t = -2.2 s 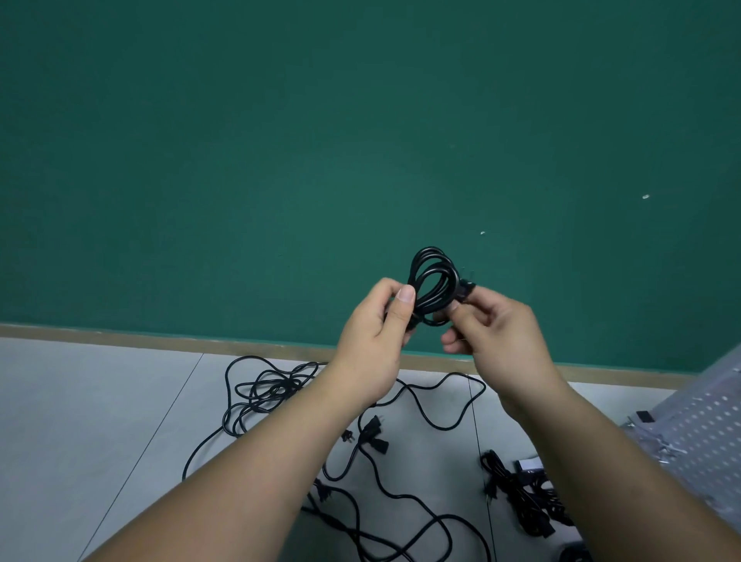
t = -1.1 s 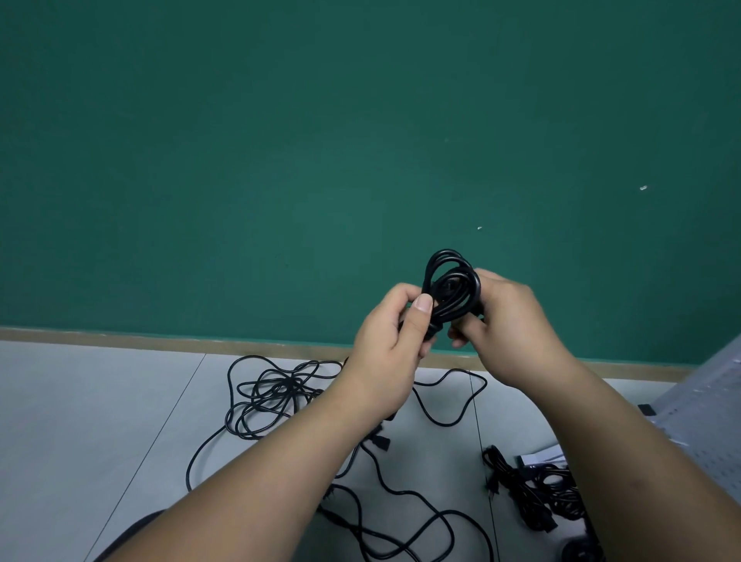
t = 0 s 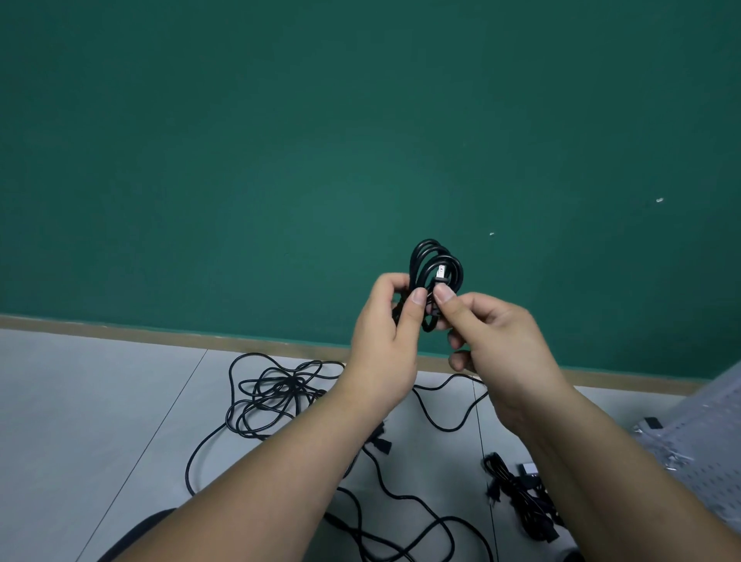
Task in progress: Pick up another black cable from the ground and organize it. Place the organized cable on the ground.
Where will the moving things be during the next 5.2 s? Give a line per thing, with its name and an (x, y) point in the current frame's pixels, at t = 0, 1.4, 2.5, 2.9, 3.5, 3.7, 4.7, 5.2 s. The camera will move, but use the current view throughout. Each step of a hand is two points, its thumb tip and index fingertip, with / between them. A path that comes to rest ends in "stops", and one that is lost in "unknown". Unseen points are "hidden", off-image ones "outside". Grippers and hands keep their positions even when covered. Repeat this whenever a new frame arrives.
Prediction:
black power cable: (428, 292) (434, 315) (425, 309) (405, 305) (440, 324) (452, 332) (517, 417) (551, 535)
left hand: (418, 289)/(420, 288) (456, 311)/(445, 309) (452, 324)/(444, 294) (437, 299)/(422, 286) (467, 316)/(455, 314) (477, 324)/(470, 321) (520, 380)/(525, 398) (513, 494)/(506, 487)
right hand: (441, 289)/(433, 319) (468, 290)/(440, 307) (456, 299)/(435, 283) (427, 313)/(416, 332) (468, 297)/(455, 276) (475, 307)/(474, 286) (505, 428)/(506, 392) (555, 532)/(556, 537)

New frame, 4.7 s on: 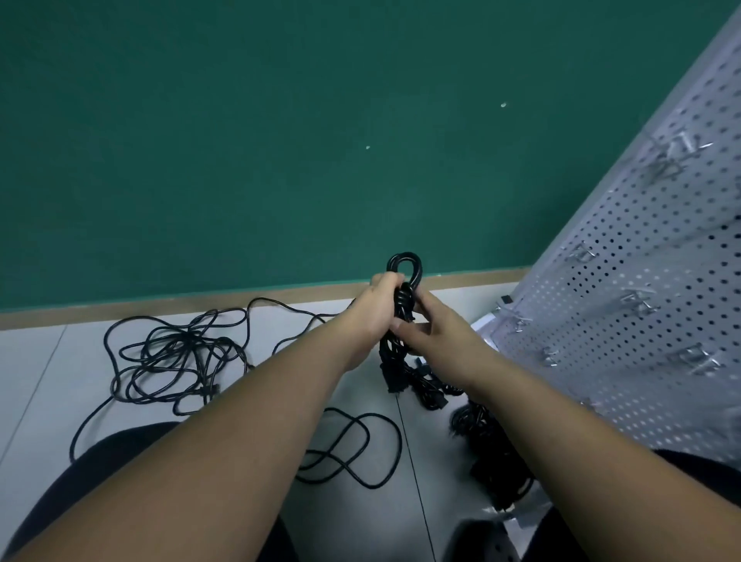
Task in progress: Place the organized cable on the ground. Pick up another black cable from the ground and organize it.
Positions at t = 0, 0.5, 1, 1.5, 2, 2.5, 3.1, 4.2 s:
black power cable: (403, 311) (443, 400) (429, 403) (426, 392) (422, 401) stops
black power cable: (345, 438) (345, 438) (345, 438) (345, 438) (345, 438) (323, 445) (319, 415) (347, 267)
left hand: (400, 275)/(409, 294) (408, 377)/(404, 374) (360, 429)/(364, 418) (314, 445)/(313, 422) (262, 443)/(261, 418) (241, 456)/(241, 430) (241, 375)/(222, 336) (306, 165)/(312, 181)
right hand: (391, 318)/(390, 289) (442, 396)/(444, 400) (439, 442)/(435, 422) (407, 416)/(405, 396) (317, 400)/(317, 376) (294, 393)/(282, 378) (271, 343)/(271, 343) (380, 201)/(378, 179)

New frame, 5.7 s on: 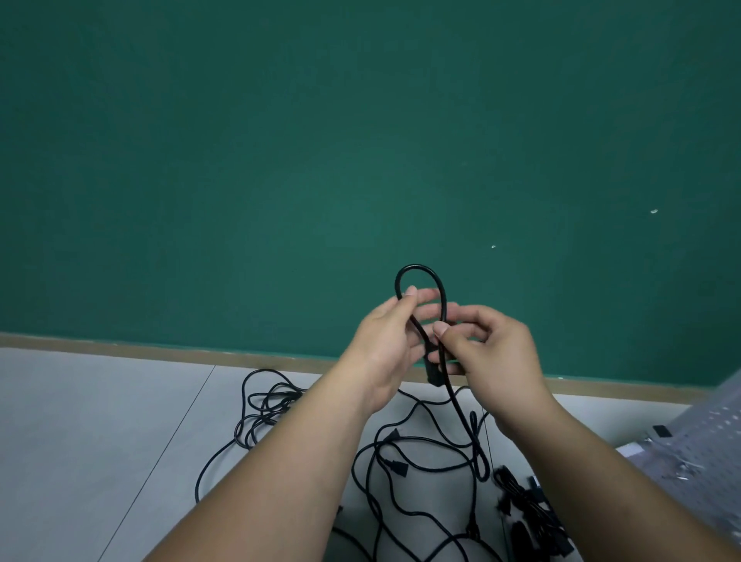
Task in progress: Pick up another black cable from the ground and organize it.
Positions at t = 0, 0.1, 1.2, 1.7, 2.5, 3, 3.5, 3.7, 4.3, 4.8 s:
black power cable: (441, 353) (445, 357) (450, 367) (383, 325) (461, 351) (436, 331) (455, 351) (456, 351) (404, 312) (320, 288)
left hand: (416, 293)/(441, 298) (425, 304)/(447, 306) (468, 326)/(465, 359) (376, 288)/(388, 285) (475, 342)/(478, 357) (433, 315)/(450, 330) (474, 335)/(481, 354) (483, 338)/(487, 363) (413, 282)/(422, 304) (321, 256)/(333, 276)
right hand: (441, 325)/(442, 315) (447, 324)/(448, 316) (483, 297)/(467, 293) (431, 355)/(427, 395) (472, 306)/(483, 304) (468, 313)/(464, 301) (484, 299)/(468, 305) (481, 297)/(466, 305) (443, 346)/(422, 366) (451, 344)/(451, 345)

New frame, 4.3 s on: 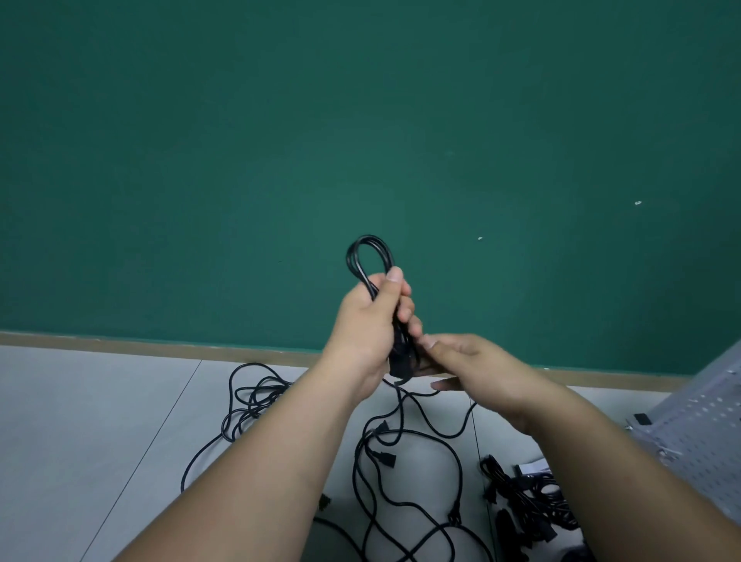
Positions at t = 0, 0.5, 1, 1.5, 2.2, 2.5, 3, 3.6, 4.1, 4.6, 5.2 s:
black power cable: (387, 304) (300, 279) (442, 336) (423, 327) (440, 342) (444, 348) (448, 342) (358, 290) (401, 313) (447, 341) (418, 317)
left hand: (397, 273)/(406, 295) (303, 247)/(316, 267) (479, 347)/(458, 351) (443, 312)/(443, 330) (468, 331)/(458, 348) (471, 324)/(472, 354) (454, 334)/(465, 352) (358, 264)/(375, 274) (406, 298)/(407, 314) (458, 362)/(469, 344) (424, 327)/(442, 311)
right hand: (427, 337)/(406, 358) (434, 335)/(435, 337) (455, 300)/(470, 292) (462, 295)/(459, 305) (468, 296)/(452, 277) (462, 294)/(448, 291) (463, 296)/(452, 291) (416, 355)/(404, 366) (452, 307)/(447, 298) (453, 312)/(467, 296) (463, 291)/(455, 283)

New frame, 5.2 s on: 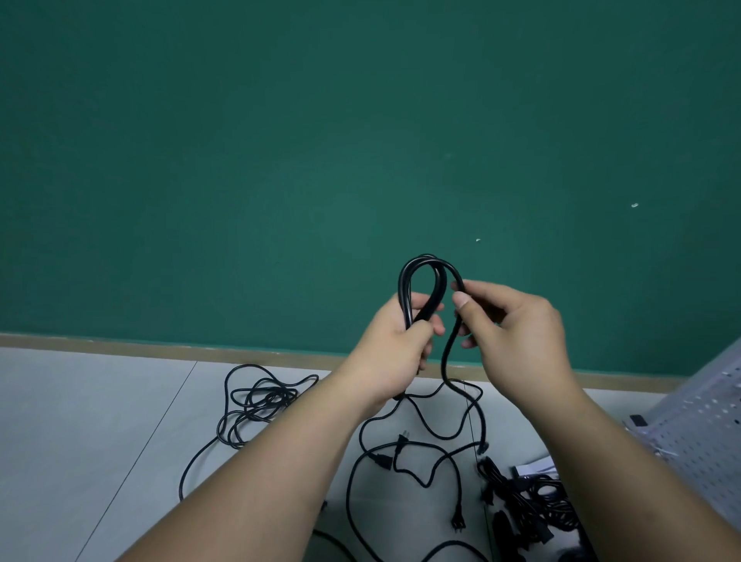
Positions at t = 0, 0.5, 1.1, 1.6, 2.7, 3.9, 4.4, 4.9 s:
black power cable: (417, 319) (429, 334) (431, 340) (321, 287) (440, 338) (438, 341) (433, 341) (339, 280)
left hand: (423, 329)/(441, 313) (447, 331)/(452, 330) (452, 333)/(456, 342) (331, 269)/(334, 274) (454, 336)/(449, 343) (458, 346)/(457, 354) (455, 330)/(457, 332) (347, 259)/(348, 260)
right hand: (462, 294)/(454, 285) (460, 298)/(447, 310) (461, 293)/(438, 304) (419, 355)/(408, 357) (458, 300)/(474, 292) (457, 307)/(440, 274) (462, 282)/(447, 268) (408, 352)/(395, 357)

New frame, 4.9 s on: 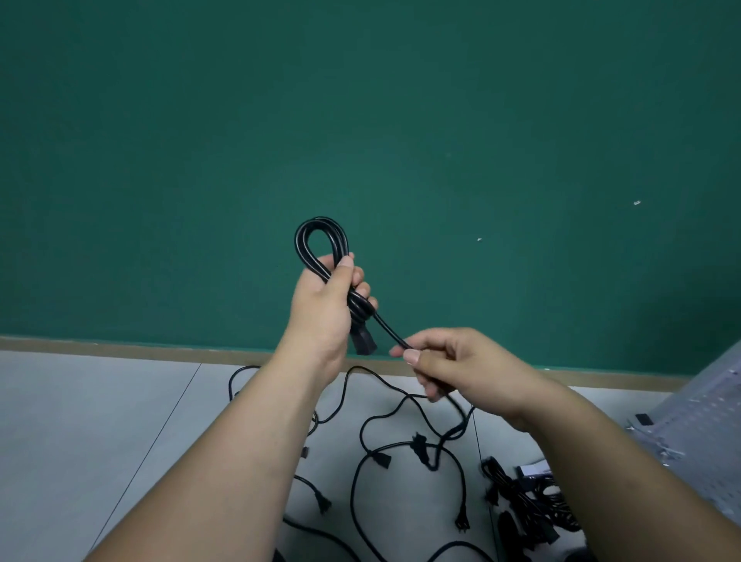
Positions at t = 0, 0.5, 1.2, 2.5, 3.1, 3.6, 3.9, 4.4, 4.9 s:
black power cable: (339, 282) (395, 325) (441, 370) (429, 336) (457, 354) (466, 325) (424, 304) (423, 298) (434, 300)
left hand: (347, 260)/(348, 261) (416, 310)/(402, 325) (434, 394)/(429, 394) (415, 344)/(406, 340) (470, 373)/(447, 362) (485, 333)/(470, 336) (437, 295)/(430, 307) (410, 291)/(432, 300) (425, 287)/(437, 308)
right hand: (409, 352)/(396, 357) (440, 332)/(439, 319) (459, 329)/(446, 330) (431, 352)/(439, 361) (453, 328)/(453, 324) (476, 324)/(477, 328) (444, 321)/(447, 327) (446, 327)/(433, 330) (432, 304)/(429, 334)

